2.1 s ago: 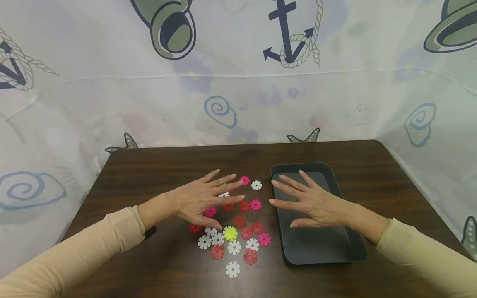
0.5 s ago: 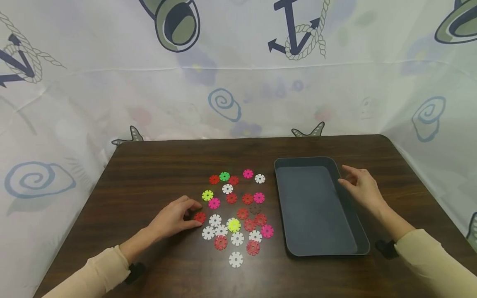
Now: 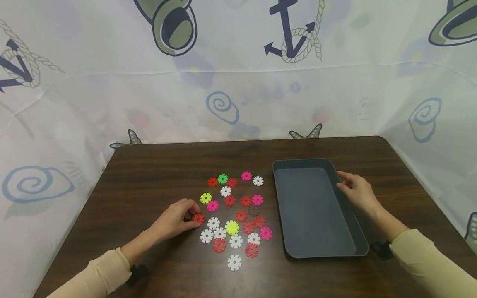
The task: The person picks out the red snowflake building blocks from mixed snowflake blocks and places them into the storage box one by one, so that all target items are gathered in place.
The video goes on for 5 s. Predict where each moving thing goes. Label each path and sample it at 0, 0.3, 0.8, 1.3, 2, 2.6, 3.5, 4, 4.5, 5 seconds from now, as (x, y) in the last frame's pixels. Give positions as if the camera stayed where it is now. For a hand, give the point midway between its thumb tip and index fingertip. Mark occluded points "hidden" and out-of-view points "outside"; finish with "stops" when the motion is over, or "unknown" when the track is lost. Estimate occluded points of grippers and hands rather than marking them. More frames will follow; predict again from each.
red snowflake block: (199, 219) (200, 214) (249, 182) (308, 172) (319, 177) (319, 182) stops
left hand: (193, 219) (196, 214) (243, 180) (299, 170) (310, 175) (309, 178) (270, 161) (217, 170) (206, 177) (207, 181)

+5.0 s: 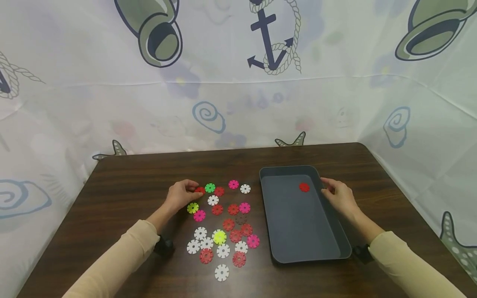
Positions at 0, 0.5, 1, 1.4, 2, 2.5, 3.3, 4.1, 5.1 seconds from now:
red snowflake block: (200, 191) (200, 191) (200, 191) (200, 191) (206, 186) (240, 179) (298, 186) (308, 196) (308, 199)
left hand: (194, 190) (194, 191) (194, 191) (194, 189) (200, 185) (234, 179) (290, 185) (301, 194) (298, 196)

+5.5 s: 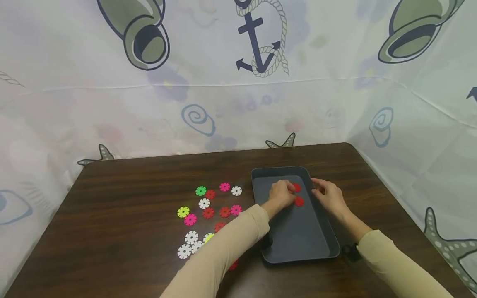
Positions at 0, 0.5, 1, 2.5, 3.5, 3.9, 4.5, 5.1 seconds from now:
red snowflake block: (197, 261) (197, 261) (197, 261) (197, 261) (197, 261) (202, 245) (246, 213) (288, 207)
left hand: (289, 194) (286, 187) (250, 192) (194, 258) (193, 260) (198, 242) (239, 211) (281, 205)

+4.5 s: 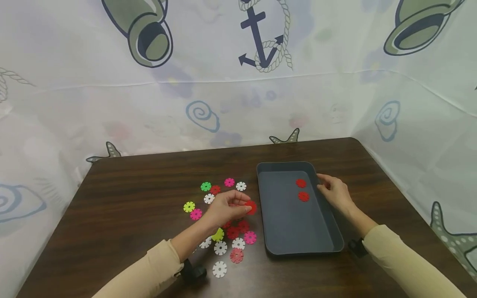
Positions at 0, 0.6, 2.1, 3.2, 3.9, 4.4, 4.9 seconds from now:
red snowflake block: (250, 208) (292, 201) (307, 209) stops
left hand: (244, 205) (285, 199) (299, 206) (303, 203) (285, 191) (236, 176) (209, 180)

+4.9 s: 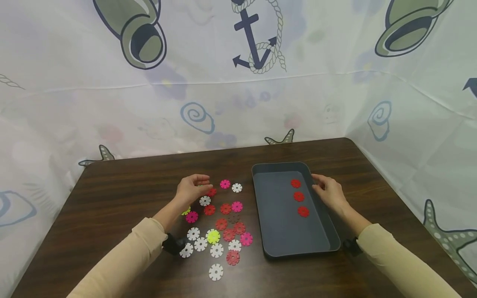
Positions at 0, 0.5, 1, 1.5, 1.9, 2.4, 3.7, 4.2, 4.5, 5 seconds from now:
red snowflake block: (212, 191) (212, 191) (212, 191) (212, 192) (212, 192) (214, 192) (283, 205) (299, 216) (305, 220) (307, 224)
left hand: (204, 182) (203, 189) (204, 191) (204, 191) (205, 191) (207, 190) (275, 203) (292, 213) (297, 217) (300, 221)

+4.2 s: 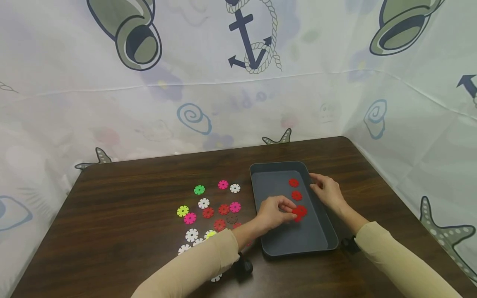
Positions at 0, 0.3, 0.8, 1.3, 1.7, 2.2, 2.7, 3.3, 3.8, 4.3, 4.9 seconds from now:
red snowflake block: (297, 215) (302, 219) (305, 223) stops
left hand: (290, 213) (295, 216) (298, 220) (297, 219) (297, 219) (297, 216) (292, 207) (266, 199) (230, 199) (207, 203) (202, 211)

